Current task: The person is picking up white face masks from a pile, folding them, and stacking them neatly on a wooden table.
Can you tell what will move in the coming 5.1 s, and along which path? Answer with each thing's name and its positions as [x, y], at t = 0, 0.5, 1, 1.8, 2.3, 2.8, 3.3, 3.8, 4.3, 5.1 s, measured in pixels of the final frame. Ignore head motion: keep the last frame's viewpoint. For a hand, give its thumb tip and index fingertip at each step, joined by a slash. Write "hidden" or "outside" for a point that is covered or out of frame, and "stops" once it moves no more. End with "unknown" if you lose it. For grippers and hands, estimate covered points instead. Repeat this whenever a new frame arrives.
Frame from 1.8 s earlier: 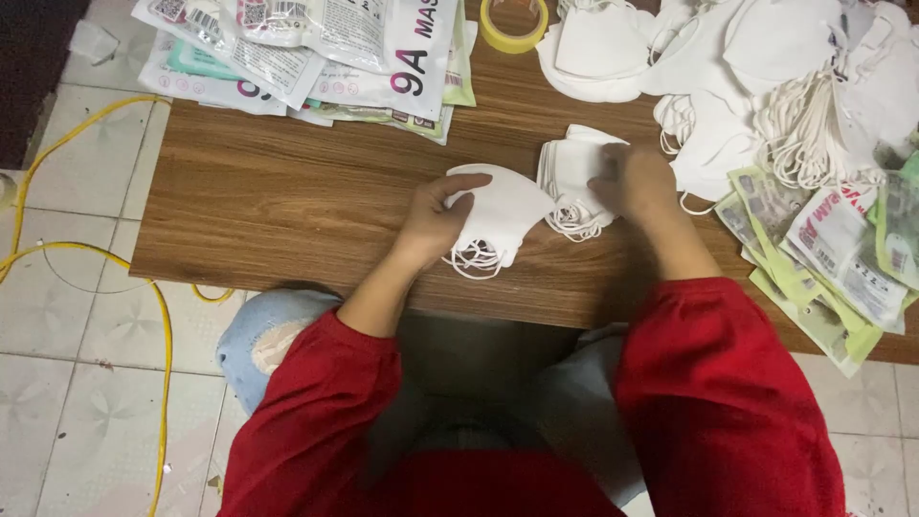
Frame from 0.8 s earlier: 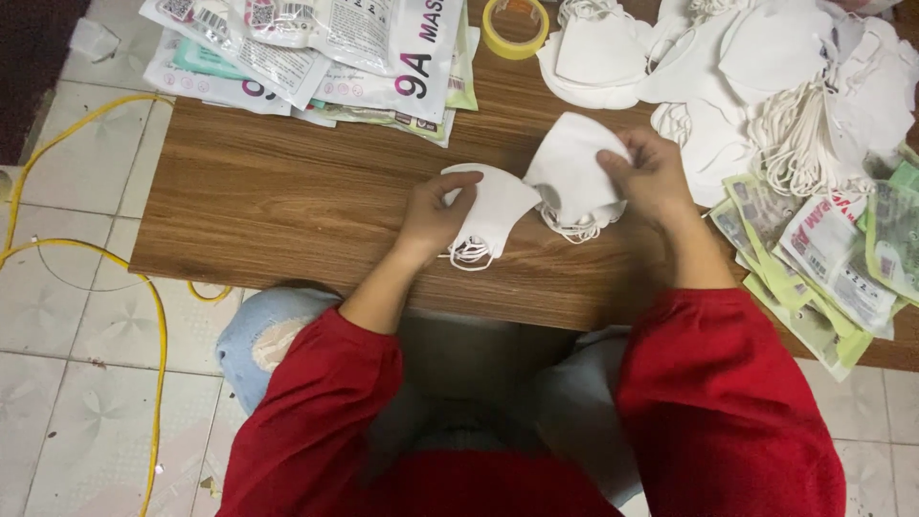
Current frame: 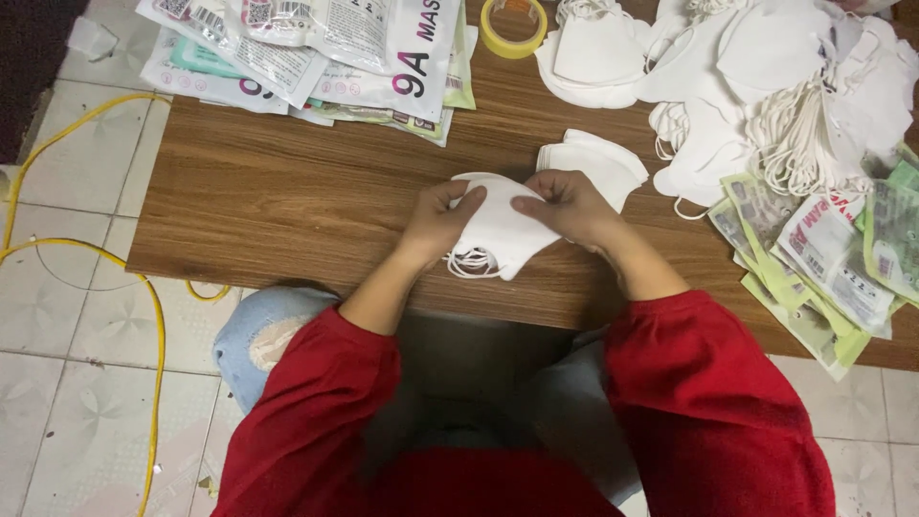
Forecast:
stack of white face masks: [497, 225] [496, 212] [492, 212] [478, 203] [487, 219] [495, 222] [491, 209] stops
white face mask: hidden [577, 177] [577, 177] [583, 169] [506, 213] [501, 219] hidden hidden hidden hidden
left hand: [481, 189]/[487, 190] [470, 181]/[478, 183] [465, 181]/[472, 181] [452, 171]/[460, 172] [466, 178]/[481, 187] [480, 185]/[489, 191] [463, 177]/[476, 182] stops
right hand: [517, 204]/[519, 203] [580, 190]/[595, 153] [575, 187]/[594, 147] [604, 147]/[610, 141] [519, 187]/[526, 185] [513, 194]/[519, 190] [588, 182]/[598, 152] [582, 183]/[598, 147] [584, 185]/[599, 156] [585, 186]/[587, 171]

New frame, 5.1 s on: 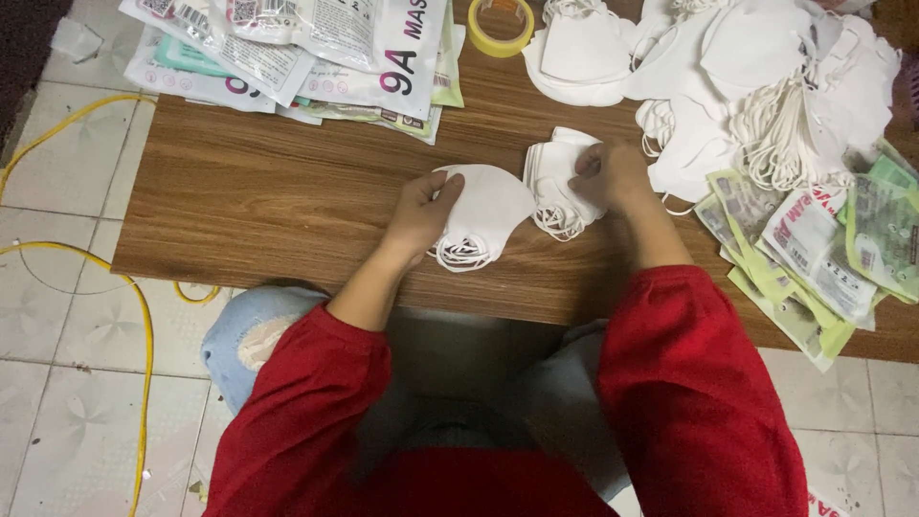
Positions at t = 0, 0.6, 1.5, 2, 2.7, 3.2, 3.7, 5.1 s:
white face mask: [569, 177] [576, 173] [510, 219] [504, 221] hidden hidden hidden hidden
white face mask: hidden hidden hidden hidden [568, 178] [568, 178] [577, 170] [501, 212]
left hand: [457, 179]/[467, 182] [456, 180]/[465, 181] [468, 185]/[480, 194] [473, 186]/[485, 196] [465, 186]/[470, 183] [462, 182]/[469, 181] [460, 180]/[467, 178] [472, 178]/[481, 184]
right hand: [578, 187]/[580, 173] [594, 182]/[601, 163] [524, 198]/[525, 194] [517, 197]/[517, 192] [585, 189]/[595, 155] [581, 191]/[594, 147] [597, 160]/[609, 142] [517, 188]/[522, 184]

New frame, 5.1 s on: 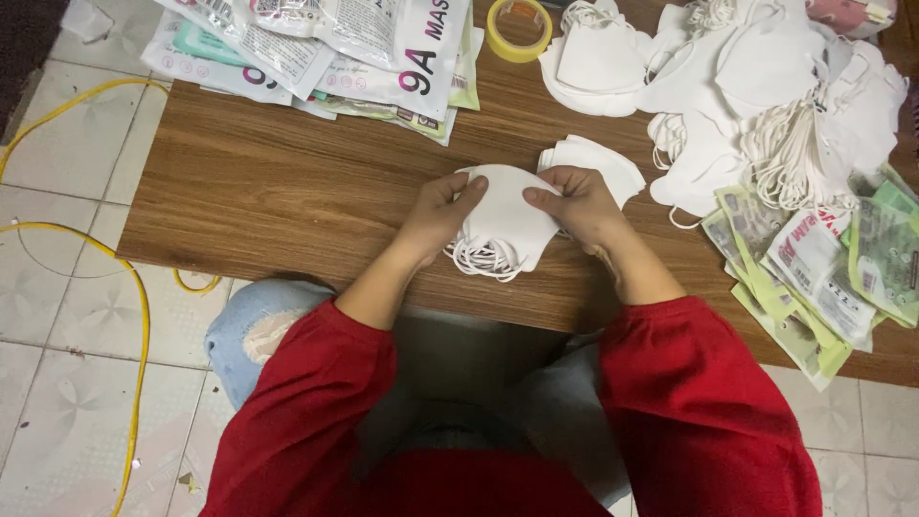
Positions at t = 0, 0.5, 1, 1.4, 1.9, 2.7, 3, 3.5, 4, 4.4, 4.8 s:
white face mask: hidden [578, 179] [578, 179] [611, 131] [517, 216] hidden hidden hidden hidden hidden hidden
white face mask: hidden hidden hidden hidden hidden [575, 180] [575, 180] [575, 180] [580, 176] [576, 183] [523, 223]
right hand: [527, 192]/[531, 189] [587, 171]/[596, 149] [582, 189]/[612, 154] [647, 126]/[651, 120] [543, 189]/[546, 186] [584, 176]/[594, 154] [582, 193]/[598, 160] [581, 194]/[600, 162] [590, 180]/[602, 163] [590, 179]/[593, 160] [532, 192]/[534, 202]

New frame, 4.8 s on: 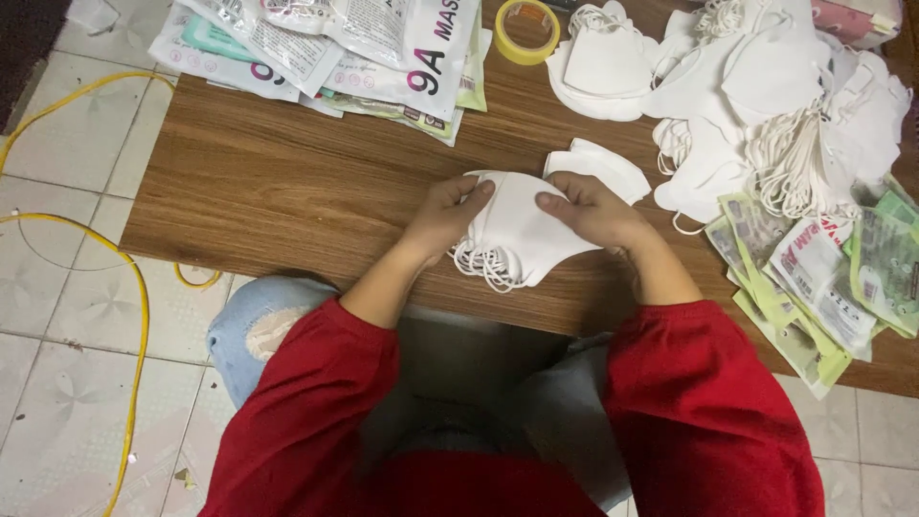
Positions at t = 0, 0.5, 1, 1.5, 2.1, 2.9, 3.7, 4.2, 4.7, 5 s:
stack of white face masks: [505, 230] [519, 236] [508, 208] [501, 198] [499, 201] [491, 201] [482, 210] [497, 209] [480, 217] [492, 207]
white face mask: hidden hidden [580, 185] [580, 185] [581, 180] [619, 150] [522, 189] [517, 195] [529, 187] [512, 194]
left hand: [490, 186]/[498, 188] [502, 200]/[507, 200] [477, 177]/[483, 175] [462, 165]/[470, 161] [466, 170]/[471, 165] [467, 171]/[467, 167] [472, 169]/[482, 171] [474, 172]/[483, 173] [472, 170]/[481, 169] [466, 160]/[482, 173]
right hand: [538, 194]/[539, 204] [531, 202]/[533, 213] [579, 167]/[577, 166] [594, 197]/[602, 166] [592, 189]/[606, 165] [658, 134]/[666, 132] [542, 171]/[554, 165] [542, 172]/[552, 167] [551, 171]/[560, 163] [535, 176]/[543, 172]

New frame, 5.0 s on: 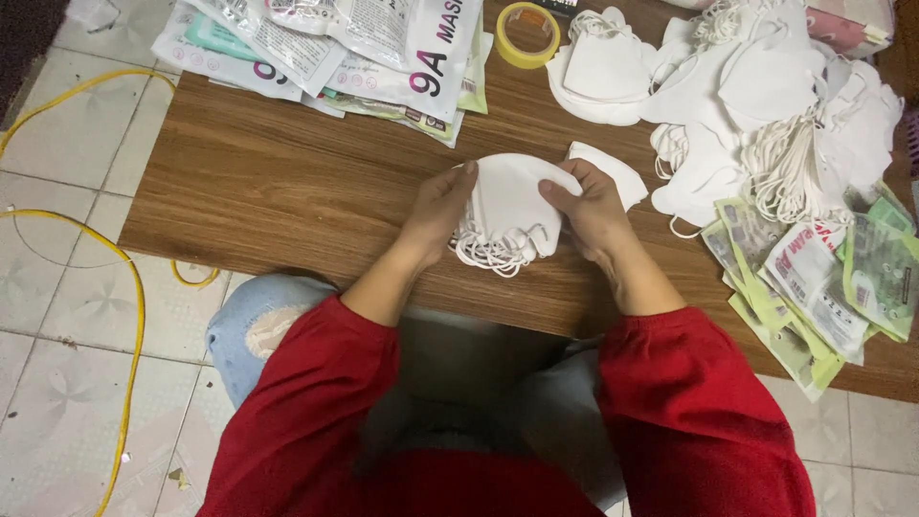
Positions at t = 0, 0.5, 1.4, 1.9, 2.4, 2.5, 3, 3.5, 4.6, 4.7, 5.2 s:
stack of white face masks: [498, 213] [507, 210] [509, 216] [569, 223] [606, 212] [616, 212] [497, 235] [509, 246] [502, 231] stops
white face mask: hidden hidden [588, 184] [591, 175] [709, 157] [722, 155] [560, 231] [517, 239] hidden hidden hidden
left hand: [473, 167]/[488, 179] [486, 178]/[485, 178] [472, 185]/[477, 177] [539, 190]/[542, 182] [610, 179]/[598, 170] [616, 181]/[597, 164] [490, 200]/[495, 193] [478, 211]/[489, 198] [480, 224]/[489, 204] [474, 221]/[482, 199] [475, 221]/[482, 200]
right hand: [540, 183]/[548, 179] [548, 182]/[553, 178] [598, 197]/[618, 167] [607, 184]/[617, 186] [732, 170]/[741, 165] [746, 167]/[754, 162] [583, 204]/[580, 202] [538, 219]/[537, 219] [588, 186]/[583, 178] [614, 176]/[619, 167] [594, 202]/[605, 176]

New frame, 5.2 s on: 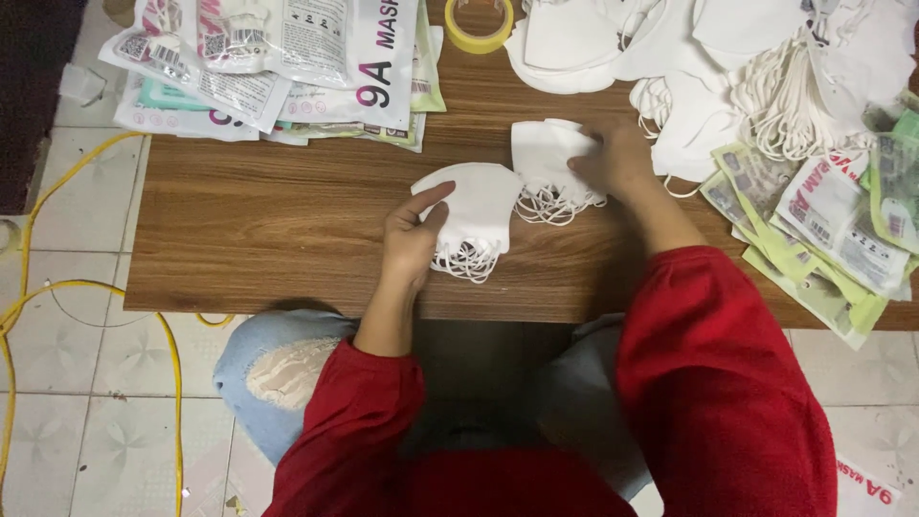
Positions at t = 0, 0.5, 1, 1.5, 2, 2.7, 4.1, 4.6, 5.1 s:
white face mask: [556, 157] [563, 137] [488, 198] hidden hidden hidden hidden hidden hidden
white face mask: hidden hidden hidden [553, 159] [553, 159] [565, 137] [489, 216] hidden hidden
left hand: [445, 211]/[449, 189] [441, 207]/[442, 187] [448, 192]/[452, 187] [435, 190]/[442, 190] [432, 192]/[439, 190] [431, 190]/[443, 190] [452, 200]/[466, 199] [439, 194]/[454, 195] [440, 194]/[455, 196]
right hand: [576, 165]/[582, 135] [589, 124]/[597, 113] [527, 170]/[529, 164] [567, 148]/[569, 138] [576, 165]/[585, 135] [597, 116]/[603, 114] [513, 193]/[517, 189] [567, 173]/[576, 137] [581, 155]/[582, 140]

